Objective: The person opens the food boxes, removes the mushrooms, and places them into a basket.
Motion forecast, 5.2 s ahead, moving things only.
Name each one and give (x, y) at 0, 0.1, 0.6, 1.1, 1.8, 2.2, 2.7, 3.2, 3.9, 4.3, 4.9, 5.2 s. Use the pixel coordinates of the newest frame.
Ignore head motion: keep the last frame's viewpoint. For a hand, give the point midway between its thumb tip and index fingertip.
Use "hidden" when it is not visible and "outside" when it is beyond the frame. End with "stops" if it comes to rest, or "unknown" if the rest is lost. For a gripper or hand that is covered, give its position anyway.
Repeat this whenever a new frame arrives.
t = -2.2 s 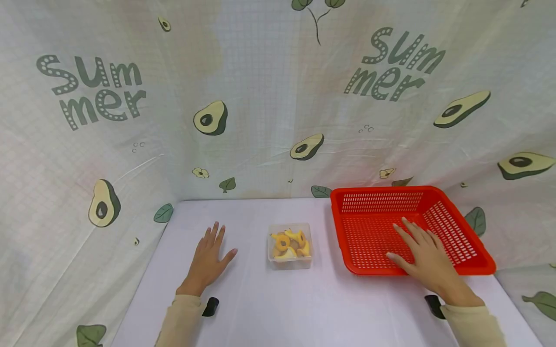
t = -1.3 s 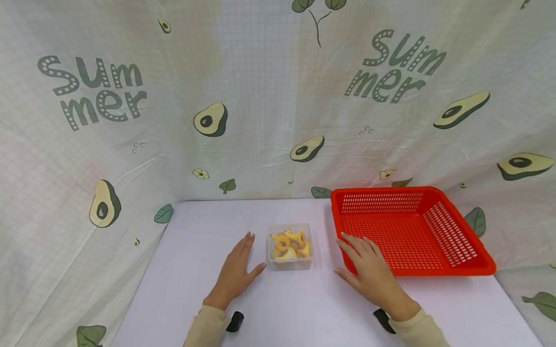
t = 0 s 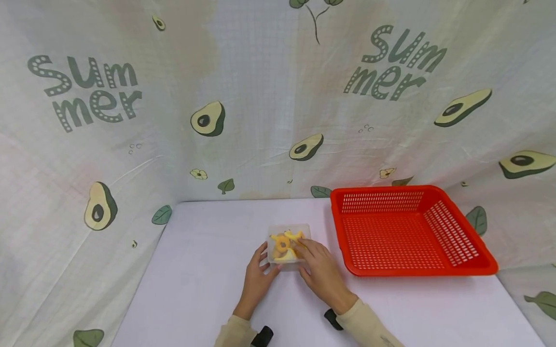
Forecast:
right hand: (298, 261) (297, 260) (294, 258) (292, 258) (291, 259) (291, 259) (292, 253) (293, 238) (302, 218) (303, 215) (302, 218) (302, 222)

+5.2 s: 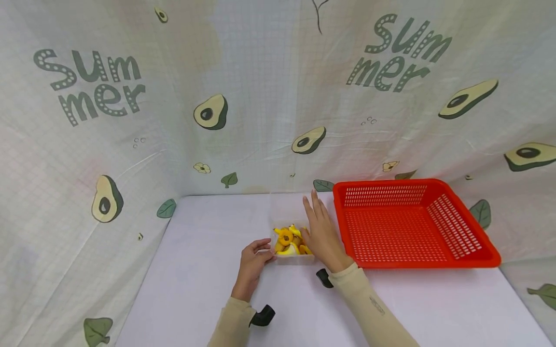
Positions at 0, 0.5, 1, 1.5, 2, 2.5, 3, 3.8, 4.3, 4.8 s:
small yellow chanterelle mushroom: (296, 231) (296, 231) (299, 231) (298, 230) (316, 232) (354, 219) (377, 252) stops
right hand: (305, 215) (305, 234) (307, 239) (304, 242) (325, 243) (367, 231) (388, 227) (314, 252) (295, 252) (292, 249)

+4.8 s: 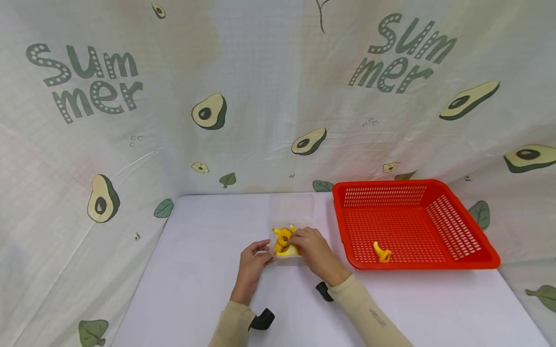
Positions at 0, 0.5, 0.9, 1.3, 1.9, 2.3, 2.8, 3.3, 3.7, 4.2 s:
small yellow chanterelle mushroom: (288, 253) (288, 252) (289, 241) (299, 240) (346, 234) (370, 231) (377, 232) (361, 253) stops
right hand: (293, 248) (293, 251) (296, 245) (308, 247) (357, 244) (384, 241) (390, 241) (371, 247) (337, 253) (298, 250)

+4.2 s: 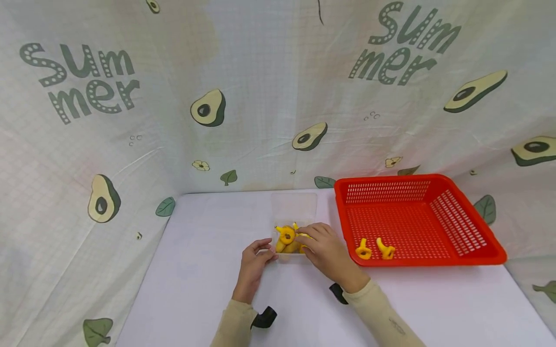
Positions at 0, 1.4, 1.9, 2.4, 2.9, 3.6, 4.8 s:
small yellow chanterelle mushroom: (286, 233) (288, 232) (302, 235) (327, 232) (355, 225) (389, 223) (413, 231)
right hand: (300, 248) (292, 247) (307, 251) (333, 246) (365, 240) (398, 234) (332, 243)

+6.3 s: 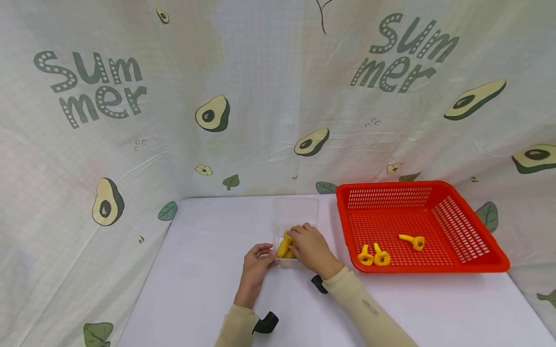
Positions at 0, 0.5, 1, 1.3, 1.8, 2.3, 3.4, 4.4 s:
large tan thick-stemmed mushroom: (284, 246) (284, 247) (284, 246) (284, 245) (285, 245) (285, 245) (288, 241) (314, 238)
right hand: (289, 244) (286, 244) (287, 243) (288, 242) (291, 239) (292, 238) (293, 243) (329, 240)

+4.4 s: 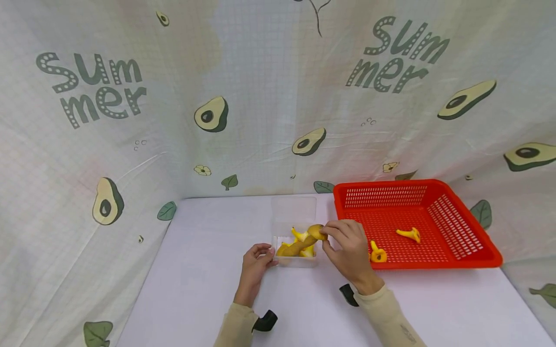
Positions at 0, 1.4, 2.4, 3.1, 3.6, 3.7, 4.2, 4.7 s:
large tan thick-stemmed mushroom: (312, 236) (387, 228) (391, 223) stops
right hand: (326, 237) (407, 222) (323, 247) (307, 244) (306, 242) (306, 242) (303, 247) (301, 254)

